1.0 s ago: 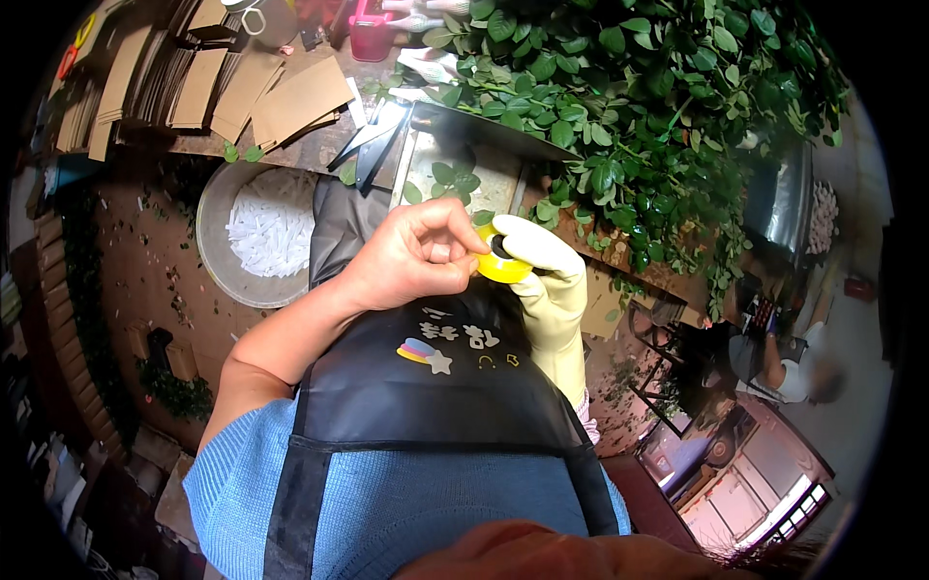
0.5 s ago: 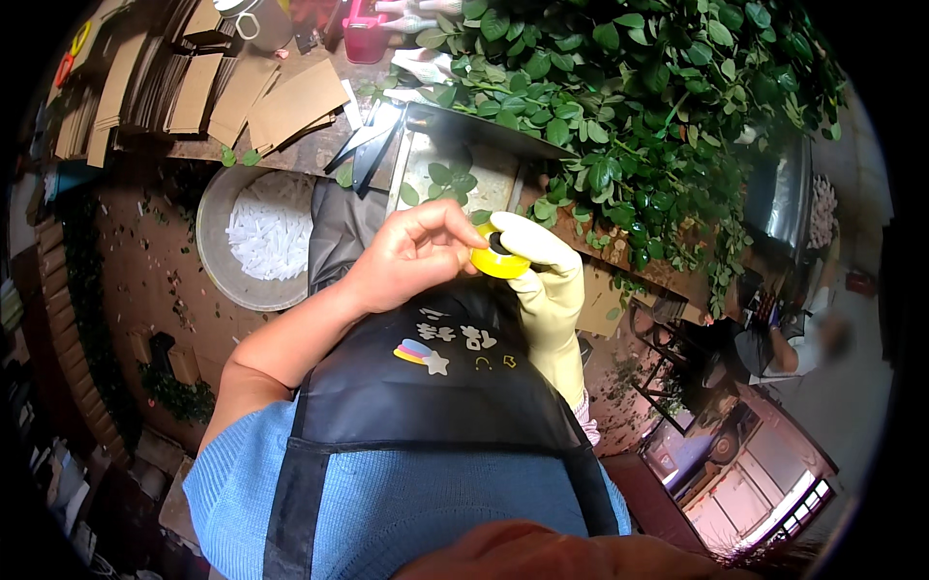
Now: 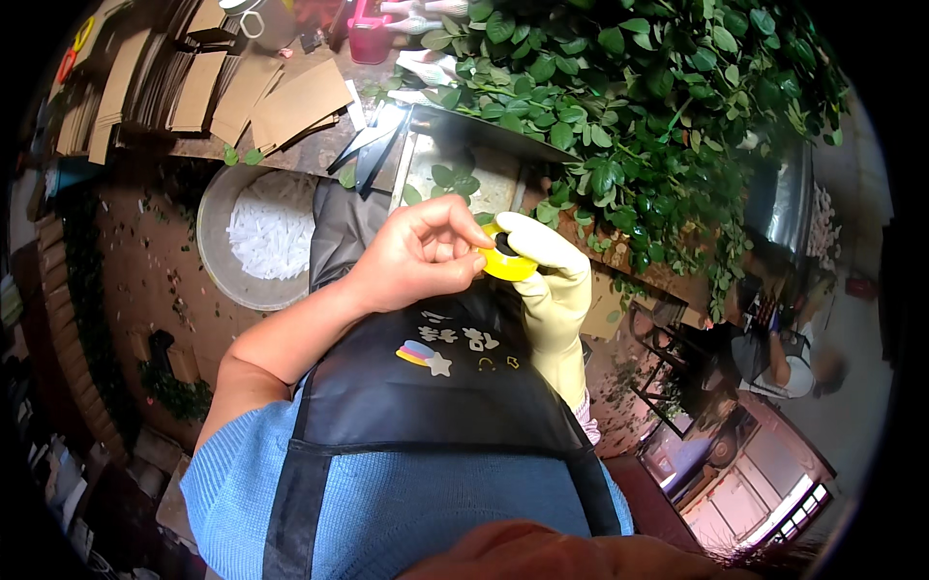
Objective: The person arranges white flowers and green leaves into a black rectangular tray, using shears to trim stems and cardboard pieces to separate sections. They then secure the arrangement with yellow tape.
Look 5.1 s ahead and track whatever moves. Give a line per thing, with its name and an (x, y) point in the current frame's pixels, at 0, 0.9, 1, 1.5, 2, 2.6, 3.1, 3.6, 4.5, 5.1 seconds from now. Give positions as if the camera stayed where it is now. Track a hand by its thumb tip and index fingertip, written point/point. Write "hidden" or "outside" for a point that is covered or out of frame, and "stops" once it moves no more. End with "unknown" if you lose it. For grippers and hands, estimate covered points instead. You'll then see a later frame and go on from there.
yellow tape roll: (507, 252) (509, 253) (506, 254) (502, 260) (505, 259) (500, 257) (509, 252) (516, 237) (498, 236) (526, 231)
left hand: (469, 262)/(478, 254) (475, 265)/(482, 249) (475, 265)/(479, 249) (469, 258)/(476, 252) (474, 258)/(479, 248) (468, 254)/(478, 245) (472, 251)/(484, 238) (475, 232)/(489, 208) (458, 235)/(459, 226) (436, 177)/(454, 193)
right hand: (525, 282)/(515, 240) (521, 285)/(519, 244) (515, 286)/(513, 247) (510, 291)/(510, 248) (508, 284)/(511, 246) (506, 282)/(508, 242) (521, 280)/(524, 234) (509, 259)/(526, 230) (492, 260)/(500, 236) (529, 258)/(540, 222)

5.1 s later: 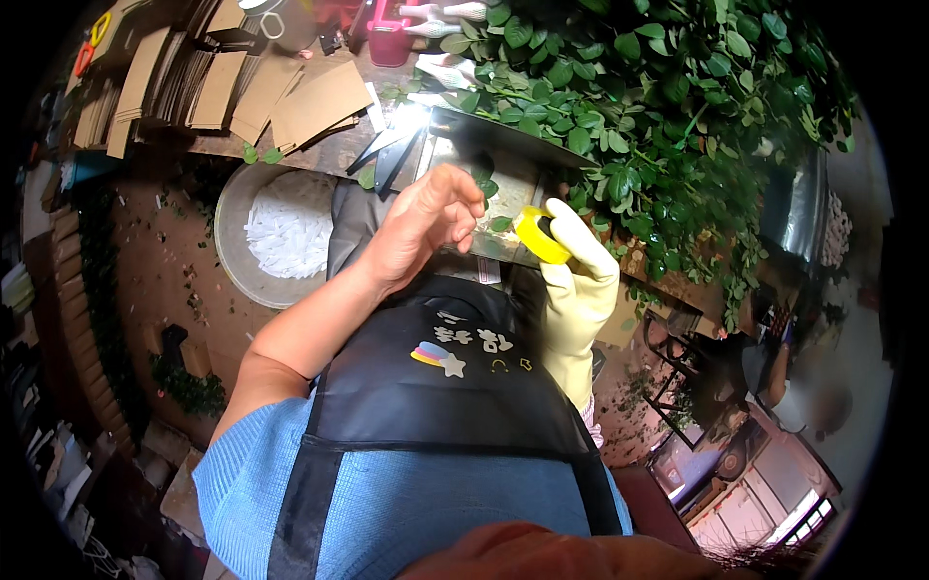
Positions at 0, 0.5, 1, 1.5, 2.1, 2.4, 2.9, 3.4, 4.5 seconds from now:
yellow tape roll: (543, 235) (536, 235) (531, 234) (519, 237) (516, 238) (531, 237) (529, 231) (518, 235) (500, 206)
left hand: (454, 179)/(472, 196) (463, 185)/(480, 170) (491, 232)/(500, 217) (482, 232)/(481, 224) (479, 235)/(482, 226) (470, 214)/(467, 207) (490, 228)/(495, 220) (483, 231)/(482, 226) (470, 176)/(496, 166)
right hand: (545, 262)/(557, 226) (537, 260)/(546, 228) (525, 259)/(542, 234) (510, 256)/(521, 237) (512, 265)/(521, 238) (521, 260)/(537, 237) (514, 252)/(526, 230) (510, 259)/(519, 236) (498, 241)/(507, 208)

